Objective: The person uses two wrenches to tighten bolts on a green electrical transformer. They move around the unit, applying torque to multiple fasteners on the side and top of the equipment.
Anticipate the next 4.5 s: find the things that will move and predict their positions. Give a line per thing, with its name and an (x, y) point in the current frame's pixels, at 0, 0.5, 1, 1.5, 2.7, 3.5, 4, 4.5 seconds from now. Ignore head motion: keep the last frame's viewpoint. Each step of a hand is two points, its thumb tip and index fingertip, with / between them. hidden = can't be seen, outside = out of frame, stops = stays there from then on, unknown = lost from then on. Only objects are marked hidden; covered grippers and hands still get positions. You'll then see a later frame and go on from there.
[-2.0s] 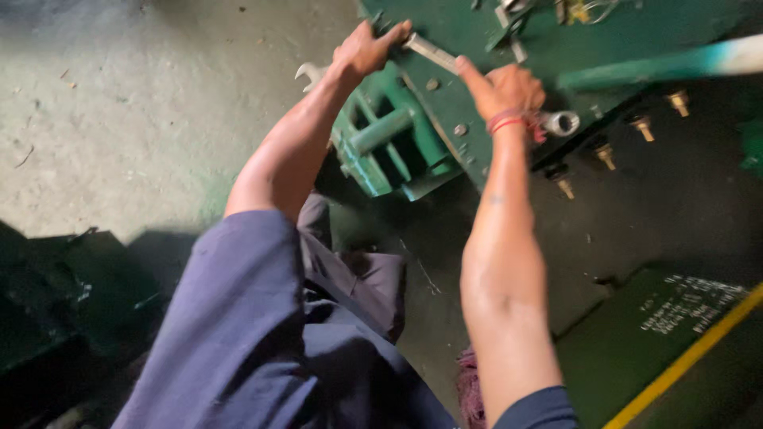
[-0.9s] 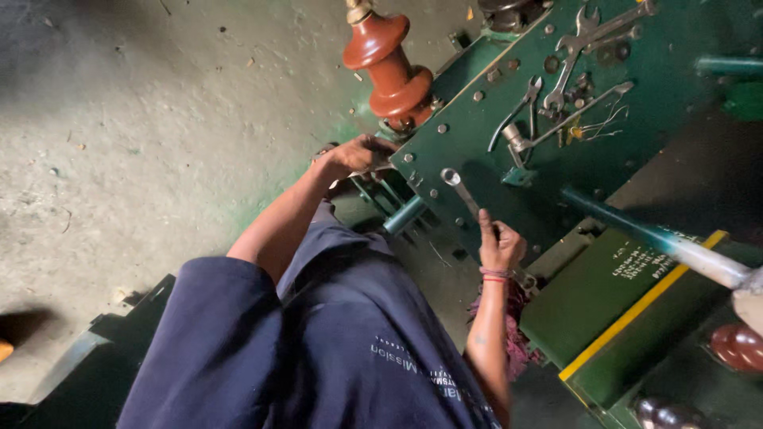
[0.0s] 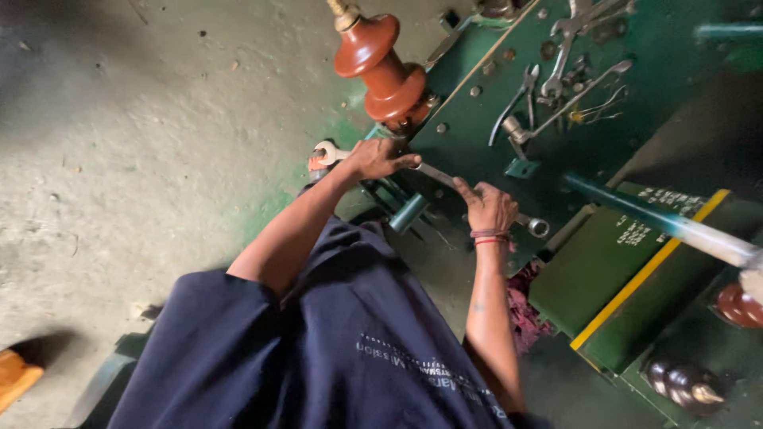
long double-ended ring wrench: (475, 193) (470, 180) (471, 197) (424, 290) (409, 268) (394, 270) (401, 260) (431, 235)
open-ended wrench: (352, 156) (343, 145) (344, 133) (358, 164) (354, 149) (361, 142) (370, 155) (360, 169)
left hand: (416, 161)/(400, 158) (410, 146)/(401, 136) (368, 147)/(379, 144) (399, 149)/(410, 143) (401, 136)/(408, 113) (403, 127)/(425, 118) (424, 125)/(416, 142) (429, 170)/(406, 164)
right hand: (457, 177)/(476, 195) (447, 171)/(466, 187) (454, 184)/(469, 200) (432, 281)/(407, 294) (417, 257)/(398, 272) (403, 259)/(386, 275) (411, 248)/(396, 262) (420, 208)/(418, 234)

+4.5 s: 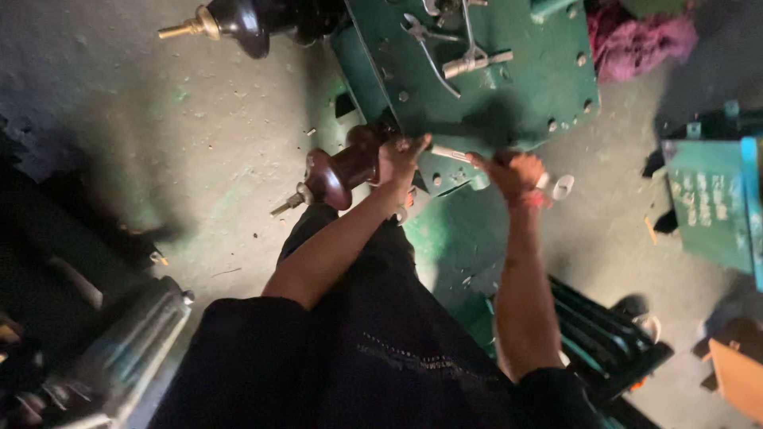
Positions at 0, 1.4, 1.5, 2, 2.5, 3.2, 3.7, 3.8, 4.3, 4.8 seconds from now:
long double-ended ring wrench: (492, 164) (451, 209) (449, 208) (456, 204) (481, 185) (437, 214) (454, 206) (486, 178) (497, 158) (497, 134)
left hand: (430, 137)/(415, 154) (438, 136)/(420, 135) (433, 133)/(421, 136) (427, 137)/(409, 134) (425, 138)/(410, 140) (427, 135)/(416, 145) (422, 136)/(414, 149) (423, 138)/(409, 154) (422, 140)/(409, 153) (422, 142)/(415, 150)
right hand: (462, 164)/(485, 174) (425, 173)/(452, 194) (415, 182)/(443, 203) (432, 180)/(449, 195) (443, 168)/(447, 167) (447, 169)/(476, 178) (447, 182)/(473, 191) (454, 173)/(482, 179) (473, 158)/(488, 158) (478, 143)/(506, 148)

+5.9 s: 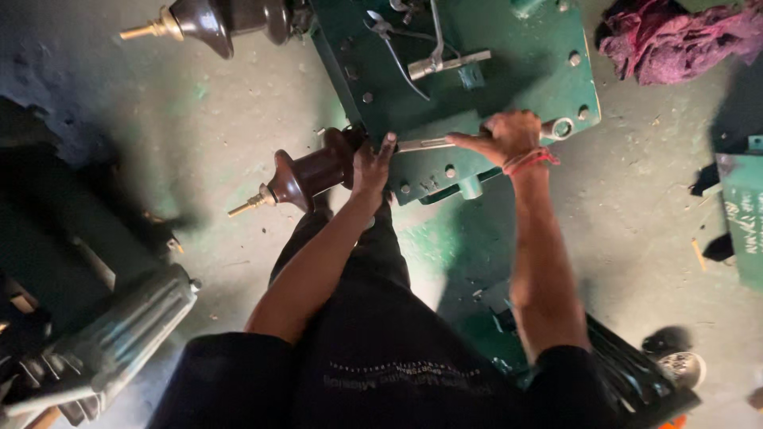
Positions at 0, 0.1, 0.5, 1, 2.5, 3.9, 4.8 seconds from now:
long double-ended ring wrench: (476, 138) (476, 133) (444, 196) (480, 132) (471, 140) (479, 155) (411, 304)
open-ended wrench: hidden hidden hidden hidden (372, 202) (359, 184) (356, 141)
left hand: (391, 138)/(387, 137) (392, 130)/(386, 131) (403, 117)/(394, 113) (397, 141)/(394, 146) (392, 138)/(385, 137) (375, 170)/(369, 166) (392, 121)/(403, 115)
right hand: (454, 146)/(497, 146) (443, 138)/(489, 135) (434, 183)/(455, 199) (460, 148)/(497, 142) (450, 144)/(491, 145) (461, 154)/(497, 167) (413, 299)/(401, 320)

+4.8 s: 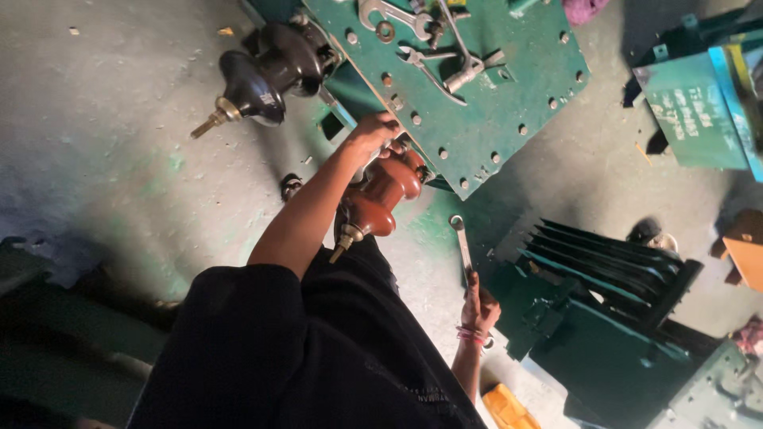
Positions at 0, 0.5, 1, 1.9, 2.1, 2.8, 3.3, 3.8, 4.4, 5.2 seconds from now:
long double-ended ring wrench: (471, 280) (470, 195) (461, 176) (447, 191) (468, 164) (471, 162) (459, 174) (462, 169) (476, 137) (456, 177)
left hand: (400, 129)/(406, 121) (415, 118)/(410, 118) (416, 121)/(394, 116) (423, 119)/(398, 105) (412, 123)/(398, 118) (410, 127)/(398, 121) (409, 124)/(396, 118) stops
right hand: (473, 275)/(466, 298) (465, 191)/(480, 213) (451, 168)/(472, 183) (437, 169)/(460, 190) (444, 159)/(474, 176) (454, 164)/(474, 178) (430, 161)/(461, 173) (433, 161)/(459, 177) (446, 136)/(474, 151) (438, 165)/(449, 174)

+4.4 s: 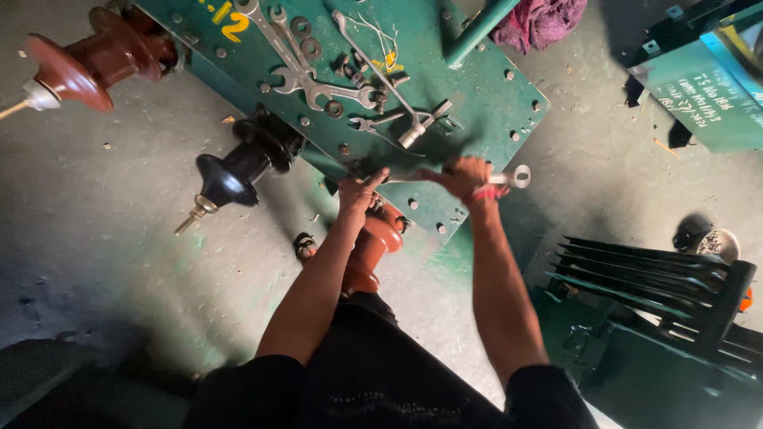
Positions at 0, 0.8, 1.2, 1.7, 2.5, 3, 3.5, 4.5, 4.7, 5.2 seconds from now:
long double-ended ring wrench: (451, 178) (439, 219) (432, 228) (448, 165) (446, 150) (432, 224) (448, 196) (448, 202) (447, 189) (446, 174)
left hand: (387, 171)/(376, 173) (383, 174)/(373, 172) (388, 171)/(364, 148) (386, 183)/(376, 182) (379, 166)/(373, 155) (389, 166)/(379, 179) (387, 162)/(375, 177) (383, 171)/(371, 169) (381, 173)/(361, 164) (382, 152)/(370, 142)
right hand: (421, 182)/(453, 191) (418, 211)/(433, 216) (419, 200)/(440, 218) (419, 177)/(452, 172) (428, 153)/(461, 153) (427, 224)/(447, 242) (435, 195)/(467, 212) (430, 199)/(465, 212) (432, 193)/(464, 202) (428, 178)/(459, 194)

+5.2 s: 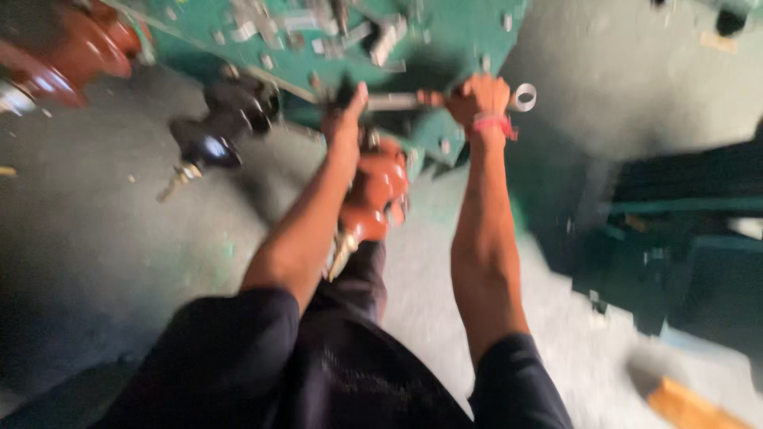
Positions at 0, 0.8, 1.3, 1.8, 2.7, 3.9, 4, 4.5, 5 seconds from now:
long double-ended ring wrench: (441, 99) (448, 119) (413, 167) (468, 150) (488, 207) (475, 208) (475, 204) (472, 200) (472, 216)
open-ended wrench: hidden hidden hidden (348, 173) (368, 184) (370, 187) (370, 185) (347, 173) (384, 183)
left hand: (363, 89)/(352, 88) (374, 117)/(365, 126) (362, 97)/(352, 100) (360, 149)/(369, 142) (382, 138)/(378, 144) (374, 149)/(378, 151) (376, 151)/(381, 151) (364, 142)/(368, 146) (387, 133)/(386, 142)
right hand: (422, 108)/(461, 119) (427, 128)/(467, 135) (416, 159)/(437, 162) (464, 145)/(477, 164) (489, 202)/(489, 229) (476, 203)/(487, 224) (473, 198)/(484, 219) (471, 195)/(480, 218) (472, 213)/(480, 232)

